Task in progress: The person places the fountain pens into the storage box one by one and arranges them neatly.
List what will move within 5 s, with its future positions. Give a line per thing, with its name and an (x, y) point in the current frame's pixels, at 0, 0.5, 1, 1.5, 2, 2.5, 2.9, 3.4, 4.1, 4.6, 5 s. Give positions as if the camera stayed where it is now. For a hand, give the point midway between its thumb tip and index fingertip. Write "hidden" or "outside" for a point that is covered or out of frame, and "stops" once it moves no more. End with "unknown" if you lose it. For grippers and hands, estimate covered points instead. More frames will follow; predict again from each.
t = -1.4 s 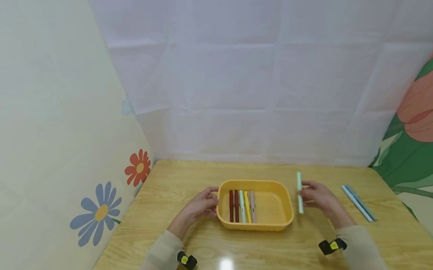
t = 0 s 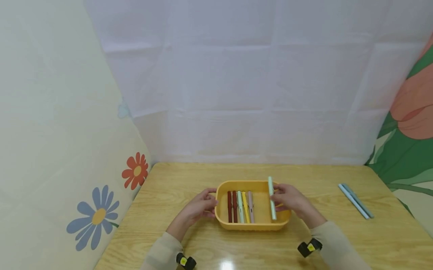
mint green fountain pen: (272, 198) (266, 200) (263, 202) (260, 203) (258, 205) stops
right hand: (256, 193) (250, 194) (247, 197) (245, 199) (243, 201) (242, 203) (242, 203) (243, 203) (249, 193) (271, 184) (285, 181)

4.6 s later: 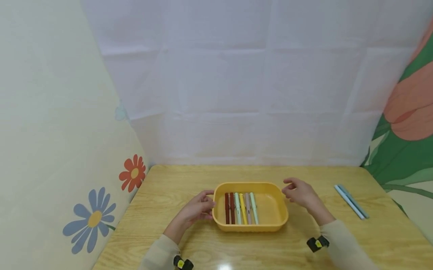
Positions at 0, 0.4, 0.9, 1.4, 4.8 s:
light blue fountain pen: (349, 202) (349, 202) (349, 202) hidden (326, 197)
right hand: (268, 185) (282, 183) (299, 184) (309, 186) (311, 193)

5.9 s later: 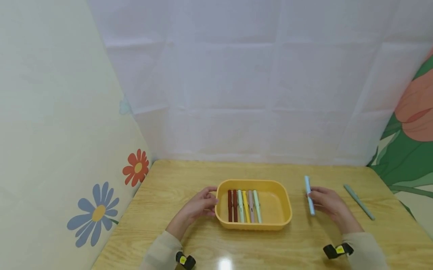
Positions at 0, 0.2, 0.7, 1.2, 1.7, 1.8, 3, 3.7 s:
light blue fountain pen: (309, 195) (305, 195) (295, 195) (285, 195) (278, 194) (277, 195) (268, 198) (264, 203)
right hand: (294, 190) (290, 190) (280, 190) (270, 190) (262, 190) (261, 191) (252, 194) (249, 199)

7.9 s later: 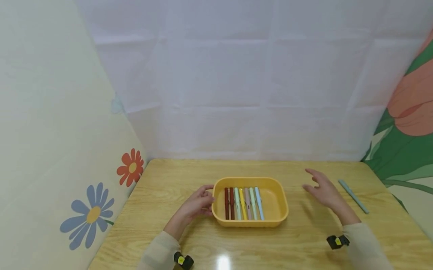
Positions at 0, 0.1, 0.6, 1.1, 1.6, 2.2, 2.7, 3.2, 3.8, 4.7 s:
grey-teal fountain pen: (353, 197) (353, 197) (353, 197) (353, 197) (353, 197) (354, 195) (344, 191) (335, 187) (312, 187) (288, 188)
right hand: (289, 176) (292, 176) (309, 178) (323, 181) (329, 185) (333, 188) unknown

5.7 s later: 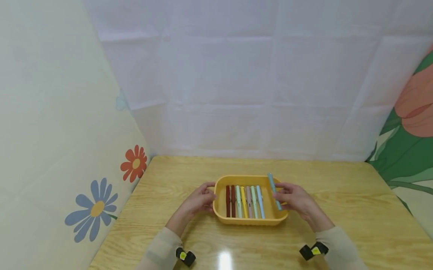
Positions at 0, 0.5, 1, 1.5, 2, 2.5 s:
grey-teal fountain pen: (275, 192) (270, 193) (268, 196) (266, 198) (267, 199) hidden
right hand: (259, 189) (254, 191) (251, 194) stops

